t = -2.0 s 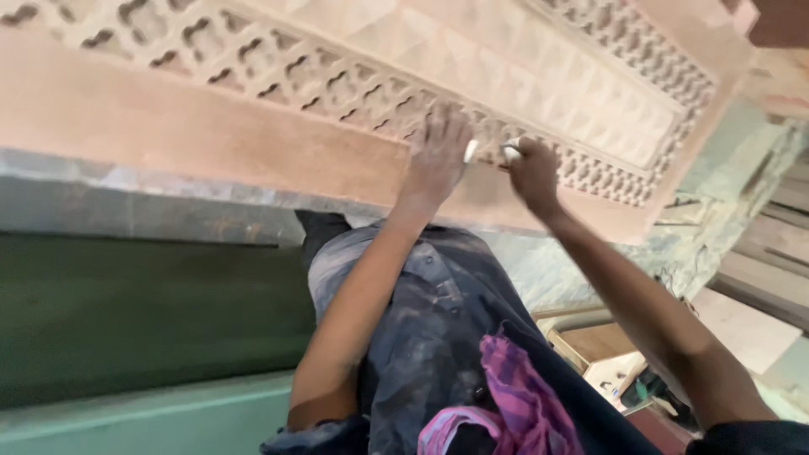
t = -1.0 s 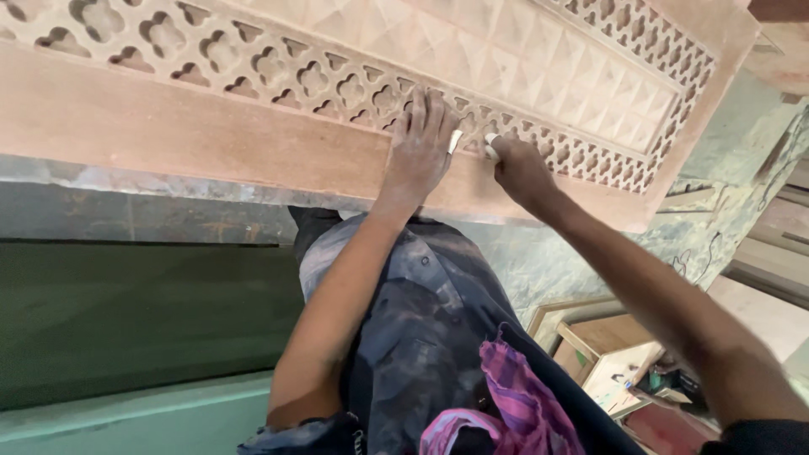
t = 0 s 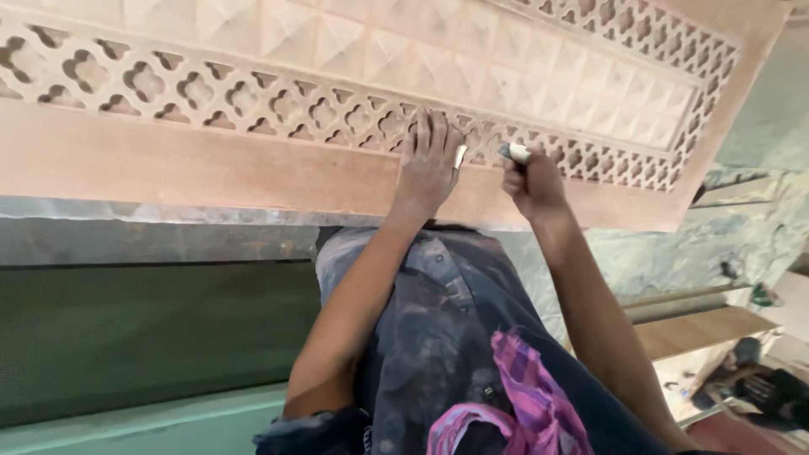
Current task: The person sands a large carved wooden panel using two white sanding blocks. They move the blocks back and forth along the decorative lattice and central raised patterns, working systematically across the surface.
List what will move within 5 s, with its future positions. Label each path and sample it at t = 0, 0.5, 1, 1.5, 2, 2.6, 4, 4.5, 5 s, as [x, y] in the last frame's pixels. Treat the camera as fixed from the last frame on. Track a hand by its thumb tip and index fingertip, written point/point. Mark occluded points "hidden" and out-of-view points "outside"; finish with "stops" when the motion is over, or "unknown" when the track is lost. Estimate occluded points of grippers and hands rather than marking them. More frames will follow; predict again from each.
small folded gray sandpaper piece: [506, 150] [493, 152] [493, 148] [487, 148] [479, 151] [465, 147] [500, 141] [489, 142] [524, 153]
left hand: [454, 156]/[450, 129] [459, 161]/[453, 130] [458, 158]/[449, 129] [458, 161]/[448, 129] [457, 164]/[445, 130] [458, 159]/[445, 131] [456, 171]/[444, 124] [446, 160]/[431, 120] [460, 162]/[448, 131]
right hand: [517, 147]/[507, 147] [505, 146]/[497, 144] [506, 146]/[497, 140] [496, 147]/[487, 148] [493, 149]/[484, 147] [466, 162]/[467, 150] [506, 137]/[502, 137] [493, 148]/[490, 142] [521, 170]/[525, 149]

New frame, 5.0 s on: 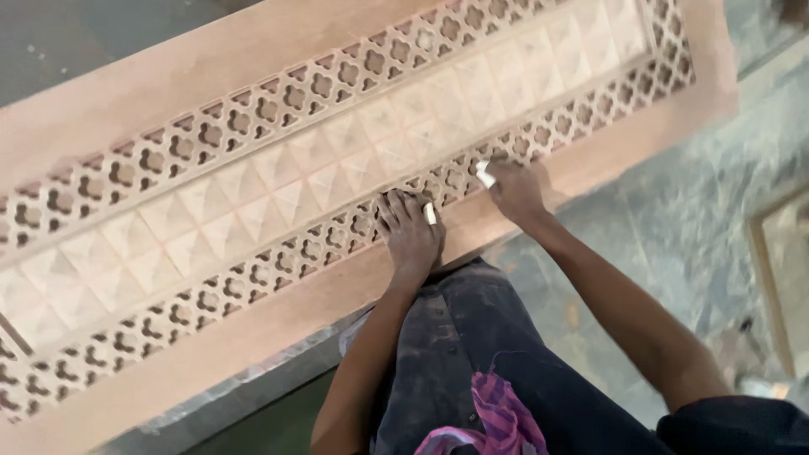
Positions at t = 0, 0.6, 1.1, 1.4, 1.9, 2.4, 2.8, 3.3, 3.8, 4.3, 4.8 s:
small folded gray sandpaper piece: [480, 168] [494, 145] [495, 151] [489, 121] [491, 145] [493, 145] [488, 140] [491, 151] [492, 150] [495, 156] [488, 162]
left hand: [432, 212]/[406, 197] [438, 197]/[411, 183] [438, 191]/[411, 178] [439, 192]/[412, 179] [439, 189]/[412, 176] [440, 191]/[412, 178] [439, 187]/[413, 175] [438, 190]/[414, 178] [437, 189]/[419, 177] [434, 191]/[415, 178] [437, 201]/[412, 186]
right hand: [488, 181]/[477, 166] [524, 143]/[497, 150] [515, 149]/[496, 149] [499, 117]/[492, 123] [521, 141]/[497, 145] [522, 142]/[500, 141] [504, 136]/[492, 137] [504, 154]/[492, 150] [510, 162]/[498, 157] [512, 165]/[499, 158] [499, 155]/[489, 154]

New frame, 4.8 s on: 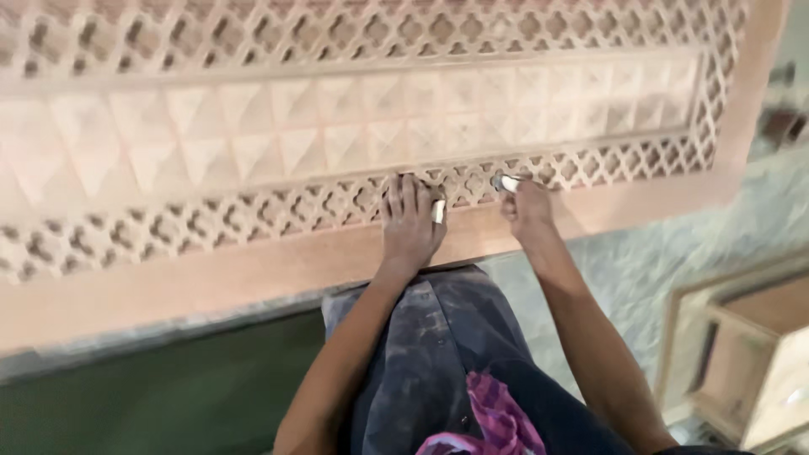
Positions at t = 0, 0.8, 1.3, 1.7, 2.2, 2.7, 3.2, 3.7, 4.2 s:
small folded gray sandpaper piece: [499, 182] [479, 180] [472, 174] [473, 169] [470, 168] hidden hidden hidden [524, 176]
left hand: [442, 204]/[423, 178] [435, 169]/[429, 128] [425, 170]/[423, 126] [423, 171]/[422, 127] [426, 163]/[421, 130] [423, 169]/[419, 134] [426, 165]/[421, 130] [428, 166]/[428, 128] [454, 166]/[454, 141]
right hand: [513, 179]/[504, 175] [472, 185]/[474, 179] [482, 177]/[473, 178] [480, 180]/[473, 172] [462, 181]/[465, 173] [489, 188]/[492, 169] [465, 180]/[464, 160] [538, 182]/[546, 169] [540, 181]/[529, 170]

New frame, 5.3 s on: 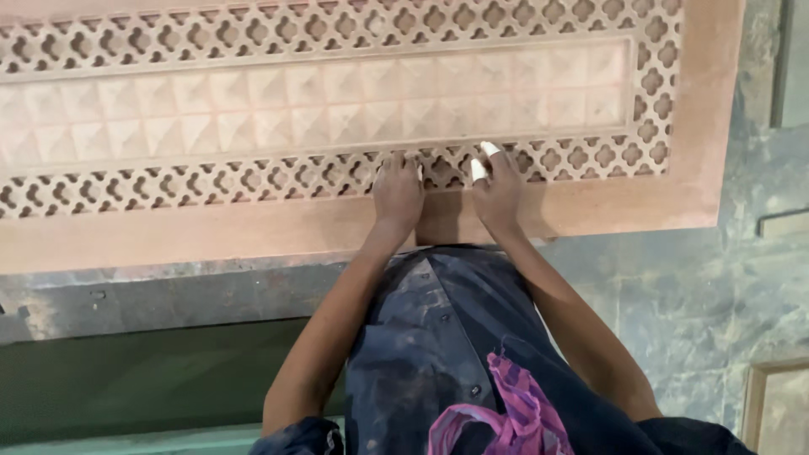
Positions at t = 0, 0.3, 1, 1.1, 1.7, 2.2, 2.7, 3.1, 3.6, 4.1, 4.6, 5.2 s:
left hand: [415, 179]/[412, 162] [413, 178]/[412, 163] [416, 162]/[429, 144] [410, 151]/[430, 147] [417, 172]/[428, 155] [419, 160]/[428, 144] [423, 165]/[426, 159] [421, 171]/[429, 158] [414, 168]/[425, 151] [424, 146]/[430, 144] [413, 151]/[431, 141] [406, 148]/[418, 146]
right hand: [478, 166]/[482, 144] [462, 171]/[466, 148] [465, 167]/[478, 141] [467, 163]/[480, 139] [474, 152]/[488, 134] [477, 153]/[492, 133] [477, 152]/[495, 133] [479, 152]/[496, 131] [480, 154]/[499, 131] [478, 156]/[496, 135] stops

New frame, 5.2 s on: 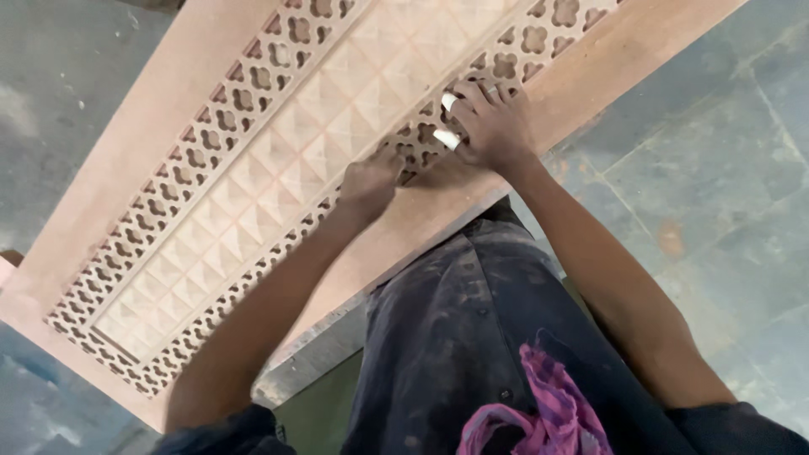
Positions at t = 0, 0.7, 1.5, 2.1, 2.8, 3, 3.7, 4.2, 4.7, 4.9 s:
small folded gray sandpaper piece: hidden hidden hidden [383, 129] [424, 179] [421, 187] [373, 198] [371, 197] [373, 188] [381, 174]
left hand: [386, 169]/[395, 159] [372, 158]/[381, 141] [388, 158]/[396, 146] [381, 138]/[391, 141] [427, 191]/[407, 174] [429, 194]/[403, 182] [388, 221]/[358, 230] [388, 217]/[355, 226] stops
right hand: [441, 132]/[448, 109] [445, 131]/[452, 103] [443, 124]/[451, 97] [450, 117]/[455, 86] [441, 182]/[427, 174] [432, 189]/[419, 184] [388, 186]/[379, 195] [371, 182]/[373, 194] [388, 182]/[367, 193] [382, 164]/[386, 167]

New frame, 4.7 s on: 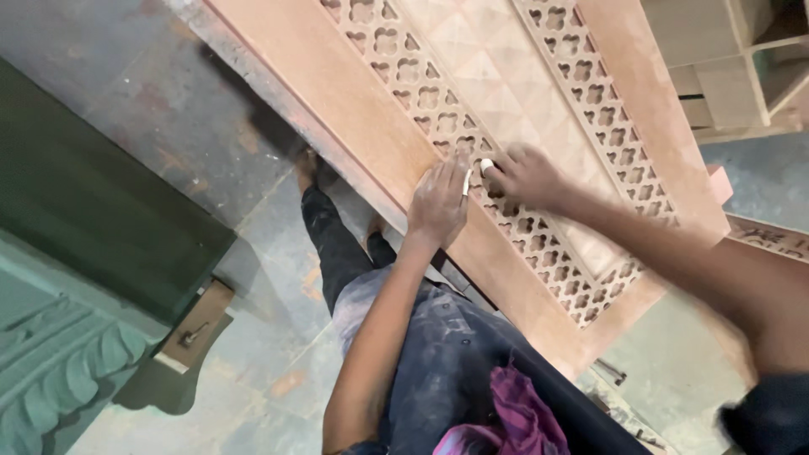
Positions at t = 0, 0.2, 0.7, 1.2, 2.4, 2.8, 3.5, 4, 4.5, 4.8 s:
small folded gray sandpaper piece: [484, 166] [478, 163] [475, 178] [471, 178] [495, 189] [483, 195] [488, 234] [507, 260] [485, 246] [501, 256]
left hand: [464, 188]/[462, 149] [463, 184]/[460, 145] [462, 185]/[460, 150] [461, 187]/[458, 155] [462, 191]/[459, 155] [461, 189]/[460, 157] [489, 191]/[492, 160] [490, 194]/[503, 151] stops
right hand: [489, 181]/[480, 159] [494, 169]/[485, 169] [482, 181]/[479, 174] [482, 180]/[474, 175] [498, 204]/[491, 189] [485, 206]/[484, 199] [482, 251]/[485, 243] [506, 267]/[501, 259] [482, 266]/[488, 249] [508, 258]/[501, 254]

